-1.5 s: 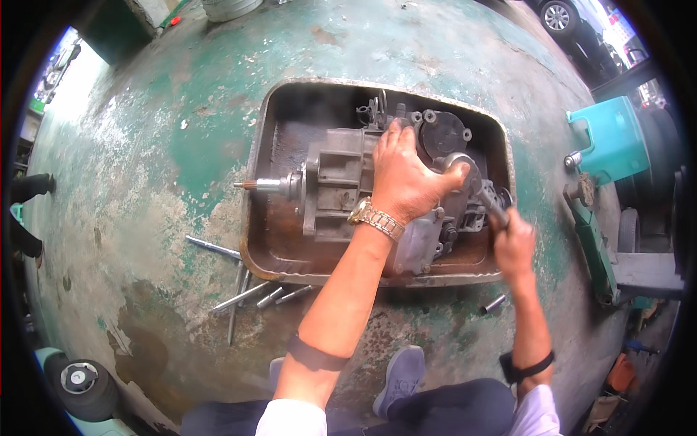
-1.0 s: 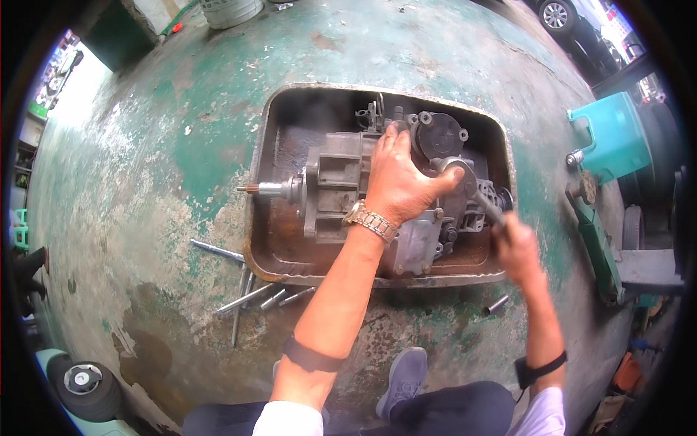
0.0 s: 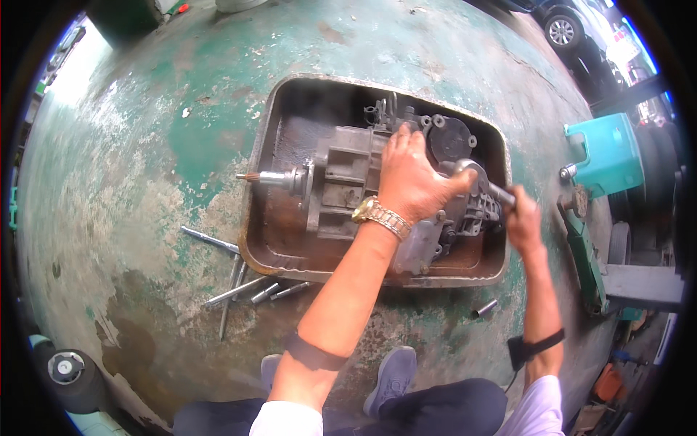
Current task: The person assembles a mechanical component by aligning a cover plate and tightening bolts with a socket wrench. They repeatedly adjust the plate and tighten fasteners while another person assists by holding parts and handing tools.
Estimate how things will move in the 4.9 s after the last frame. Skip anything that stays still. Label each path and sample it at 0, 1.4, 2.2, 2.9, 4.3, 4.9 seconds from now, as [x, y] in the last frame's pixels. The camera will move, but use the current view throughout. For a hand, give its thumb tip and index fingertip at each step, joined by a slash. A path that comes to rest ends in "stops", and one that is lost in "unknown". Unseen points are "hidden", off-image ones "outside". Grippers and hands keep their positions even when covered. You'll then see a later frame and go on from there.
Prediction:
chrome ratchet wrench: [497, 192] [484, 196] [477, 199] [452, 224] [451, 229] [508, 193]
grey metal gearbox: [383, 185] [393, 190] [390, 191] [389, 188] [392, 190] [397, 190]
left hand: [467, 176]/[412, 131] [444, 183]/[405, 135] [444, 179]/[413, 138] [446, 182]/[419, 140] [465, 192]/[436, 144] [470, 194]/[427, 139]
right hand: [511, 208]/[510, 197] [508, 207]/[510, 205] [499, 218]/[500, 216] [456, 258]/[459, 257] [422, 269]/[423, 272] [522, 190]/[524, 191]

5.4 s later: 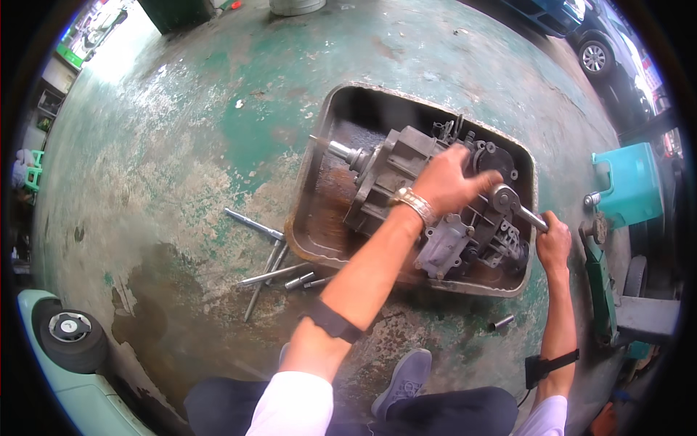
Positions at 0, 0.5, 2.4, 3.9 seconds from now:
chrome ratchet wrench: [528, 216] [536, 214] hidden [431, 189]
left hand: [496, 176]/[463, 146] [413, 139]/[381, 144] [501, 194]/[468, 154] [484, 207]/[444, 164]
right hand: [540, 216]/[542, 219] [541, 214]/[544, 219] [403, 128]/[398, 95] [366, 203]/[377, 199]

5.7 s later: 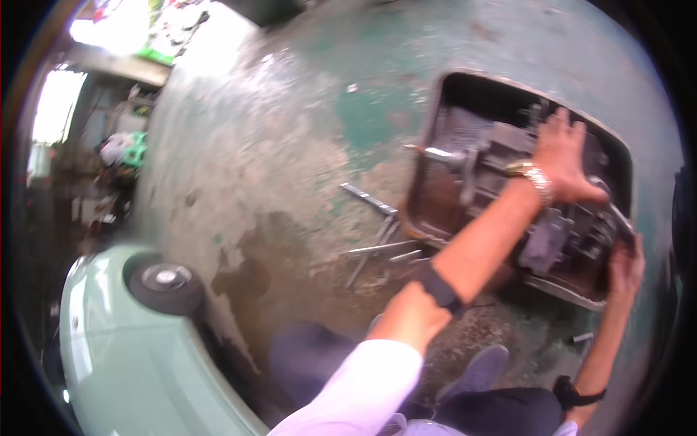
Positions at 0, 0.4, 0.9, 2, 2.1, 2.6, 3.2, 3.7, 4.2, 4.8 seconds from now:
chrome ratchet wrench: [619, 218] hidden hidden [522, 217] [522, 218] [522, 215] [564, 232] [574, 245] [615, 189] [616, 207]
left hand: [586, 196]/[555, 118] [599, 196]/[566, 122] [609, 203]/[577, 134] [503, 271]/[501, 260] [492, 269]/[490, 264] [451, 206]/[456, 201] [583, 184]/[574, 168] [583, 175]/[574, 165] [584, 181]/[559, 161] [588, 186]/[557, 148]

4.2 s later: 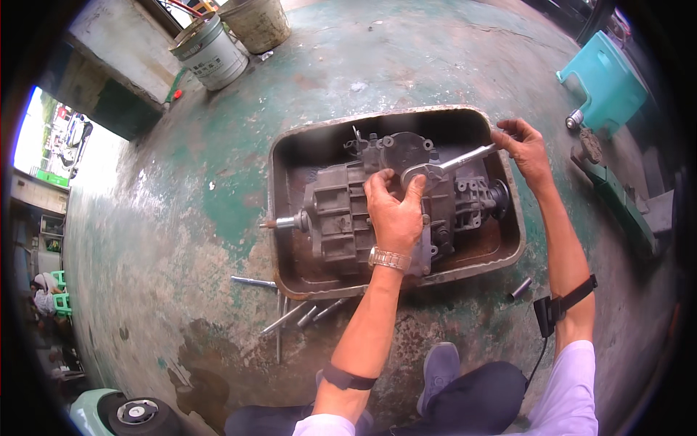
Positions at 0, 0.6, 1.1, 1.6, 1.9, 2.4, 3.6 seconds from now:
chrome ratchet wrench: [462, 159] [470, 174] [467, 175] [461, 157] [459, 154] [466, 142] [351, 204]
left hand: [420, 175]/[391, 171] [426, 177]/[383, 162] [425, 179]/[390, 156] [423, 176]/[388, 155] [421, 176]/[391, 158] [424, 162]/[411, 155] [381, 164]/[378, 151]
right hand: [493, 136]/[496, 131] [494, 174]/[506, 172] [471, 185]/[484, 169] [479, 162]/[482, 145] [479, 155]/[481, 139] [482, 148]/[487, 131] [330, 233]/[331, 212]

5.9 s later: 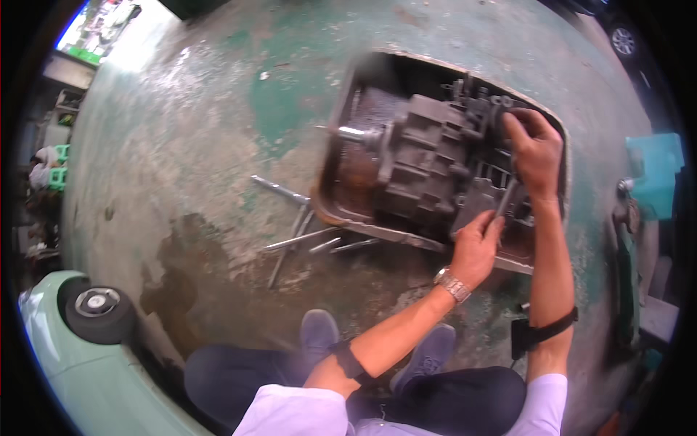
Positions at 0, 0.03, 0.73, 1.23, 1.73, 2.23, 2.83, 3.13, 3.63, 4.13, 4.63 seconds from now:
chrome ratchet wrench: [509, 191] [512, 193] [519, 195] [533, 202] [523, 201] [521, 200] [520, 201] [523, 210] [524, 204] [474, 144] [489, 100]
left hand: [500, 219]/[504, 223] [504, 221]/[507, 224] [511, 247]/[509, 239] [532, 263]/[529, 253] [518, 266]/[510, 271] [514, 246]/[510, 273] [510, 244]/[508, 270] [523, 245]/[520, 266] [504, 248]/[491, 262] [438, 148]/[427, 148] [451, 79]/[435, 71]
right hand: [511, 117]/[512, 117] [510, 119]/[511, 117] [519, 116]/[514, 117] [509, 120]/[507, 123] [518, 116]/[511, 117] [516, 115]/[511, 118] [516, 114]/[513, 121] [506, 139]/[518, 127] [535, 127]/[533, 137] [535, 116]/[525, 138] [539, 105]/[524, 133]

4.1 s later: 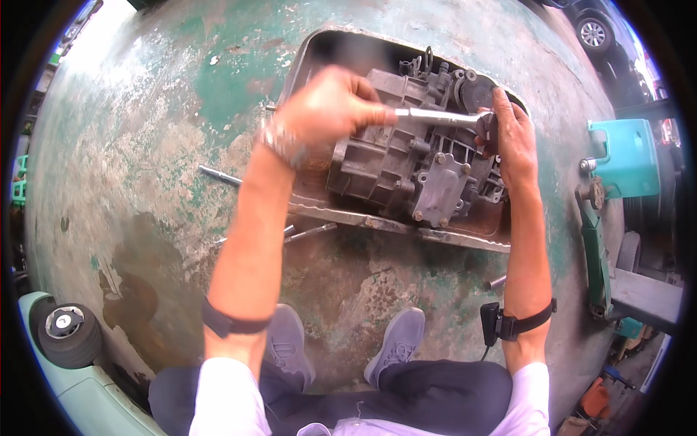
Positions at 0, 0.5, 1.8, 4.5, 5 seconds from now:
chrome ratchet wrench: [433, 117] [450, 72] [497, 182] hidden hidden
left hand: [397, 119]/[384, 121] [411, 49]/[393, 42] [490, 247]/[485, 246] [477, 124]/[461, 109] [475, 129]/[451, 105]
right hand: [498, 90]/[487, 112] [502, 78]/[485, 107] [476, 84]/[480, 104] unknown

